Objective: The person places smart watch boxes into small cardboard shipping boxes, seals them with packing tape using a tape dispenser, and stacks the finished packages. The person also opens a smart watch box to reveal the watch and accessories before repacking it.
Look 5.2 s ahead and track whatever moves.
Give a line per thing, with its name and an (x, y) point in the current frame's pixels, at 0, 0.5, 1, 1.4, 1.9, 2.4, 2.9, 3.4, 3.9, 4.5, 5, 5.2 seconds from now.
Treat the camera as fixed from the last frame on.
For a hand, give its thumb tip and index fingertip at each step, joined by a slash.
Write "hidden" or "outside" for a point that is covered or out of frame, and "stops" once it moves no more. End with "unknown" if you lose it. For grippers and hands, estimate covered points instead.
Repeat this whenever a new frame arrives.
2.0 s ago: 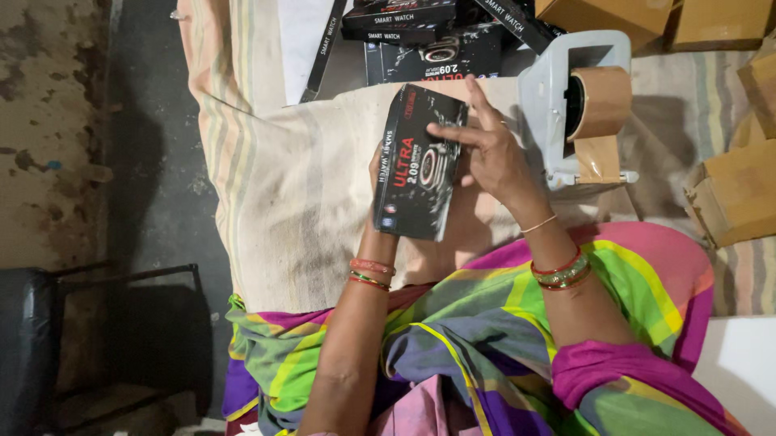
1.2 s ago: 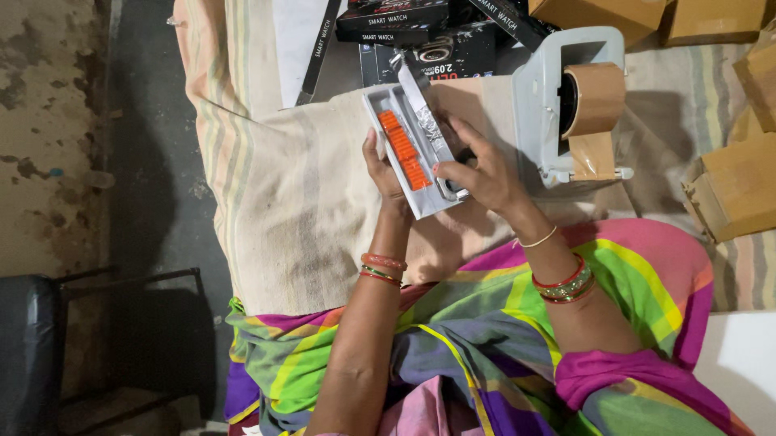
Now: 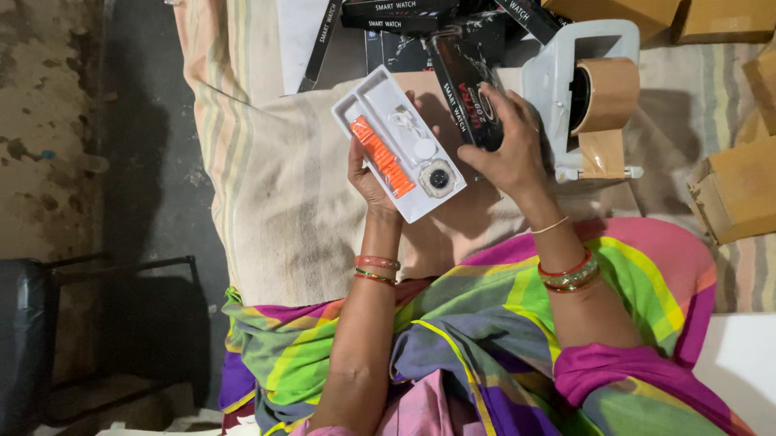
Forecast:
black ULTRA smart watch box (lid): (470, 92) (457, 115) (472, 122) (472, 122) (472, 122) (472, 122) (458, 112) (464, 108) (406, 124) (391, 130) stops
white tray with watch and orange strap: (398, 144) (397, 140) (396, 144) (403, 146) (404, 144) (387, 137) (390, 138) (387, 140) (378, 143) hidden hidden hidden
left hand: (353, 137)/(392, 96) (344, 131)/(392, 92) (344, 132)/(399, 98) (357, 129)/(405, 105) (354, 129)/(408, 105) (336, 125)/(384, 82) (335, 127)/(383, 84) (334, 128)/(382, 86) (345, 123)/(380, 101) (350, 121)/(386, 103) (354, 122)/(387, 105) (349, 122)/(392, 105)
right hand: (464, 151)/(486, 87) (465, 140)/(465, 104) (404, 187)/(406, 131) (399, 192)/(390, 149) (418, 166)/(430, 142) (417, 205)/(417, 190) (457, 148)/(464, 134) (454, 167)/(477, 95) (414, 187)/(429, 113) (394, 196)/(405, 130) (392, 213)/(391, 139) (394, 219)/(386, 142)

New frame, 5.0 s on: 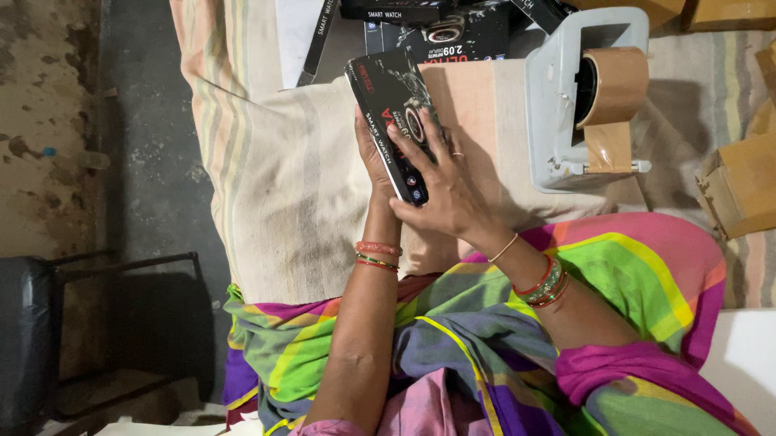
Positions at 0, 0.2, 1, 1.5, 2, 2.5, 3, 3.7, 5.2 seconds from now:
black ULTRA smart watch box (lid): (395, 124) (396, 124) (447, 103) (675, 8) outside (701, 21) (463, 63) (478, 50) (468, 97)
small brown cardboard shipping box: (623, 5) (623, 5) (623, 5) (581, 40) (538, 77) (492, 115) (469, 136) (485, 145) (437, 152)
left hand: (355, 113)/(389, 95) (350, 113)/(394, 95) (400, 79)/(426, 85) outside unknown
right hand: (395, 205)/(393, 130) (396, 211)/(388, 132) (463, 133)/(468, 110) (643, 68)/(664, 38) outside (718, 43)/(744, 11) (509, 92)/(474, 60) (501, 87)/(497, 63) (487, 117)/(510, 50)

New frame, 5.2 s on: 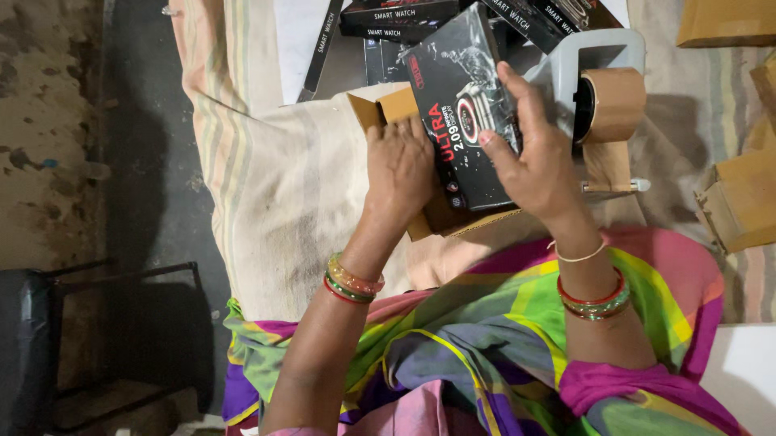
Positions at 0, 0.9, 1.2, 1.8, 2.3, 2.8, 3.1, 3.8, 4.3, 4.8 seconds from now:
black ULTRA smart watch box (lid): (464, 115) (442, 145) (442, 147) (439, 145) (448, 140) (449, 138) (447, 138) (453, 148) stops
small brown cardboard shipping box: (434, 167) (433, 135) (432, 135) (435, 138) (440, 139) (438, 138) (438, 137) (438, 142) (434, 140) (432, 139)
left hand: (420, 160)/(409, 120) (402, 136)/(411, 99) (431, 160)/(414, 101) (424, 149)/(416, 102) (431, 135)/(427, 136) (430, 135)/(423, 124) (433, 136)/(421, 126) (432, 118)/(387, 50) (454, 172)/(430, 111) (461, 208)/(422, 108)
right hand: (484, 134)/(506, 70) (462, 162)/(471, 124) (465, 183)/(460, 146) (469, 176)/(466, 167) (477, 191)/(470, 189) (472, 188)/(469, 190) (472, 183)/(467, 179) (456, 230)/(447, 184) (491, 208)/(463, 175) (491, 194)/(466, 134)

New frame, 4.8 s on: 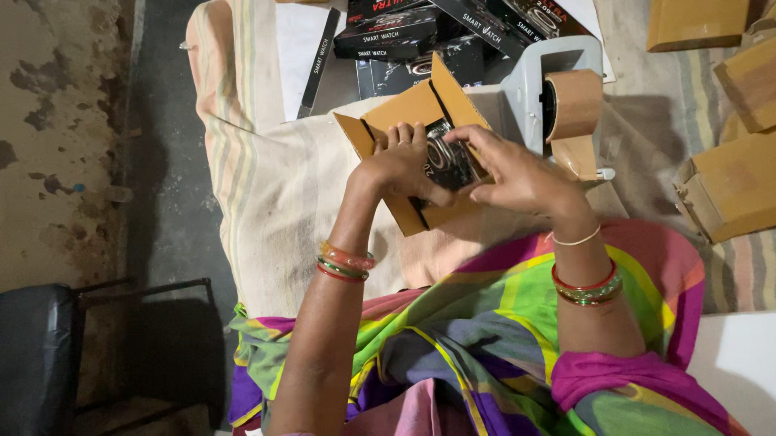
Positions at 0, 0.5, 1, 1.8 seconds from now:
left hand: (452, 213)/(414, 122) (439, 206)/(416, 120) (441, 202)/(412, 121) (376, 147)/(357, 120)
right hand: (477, 198)/(452, 143) (472, 176)/(440, 144) (469, 139)/(464, 127) (452, 160)/(467, 137)

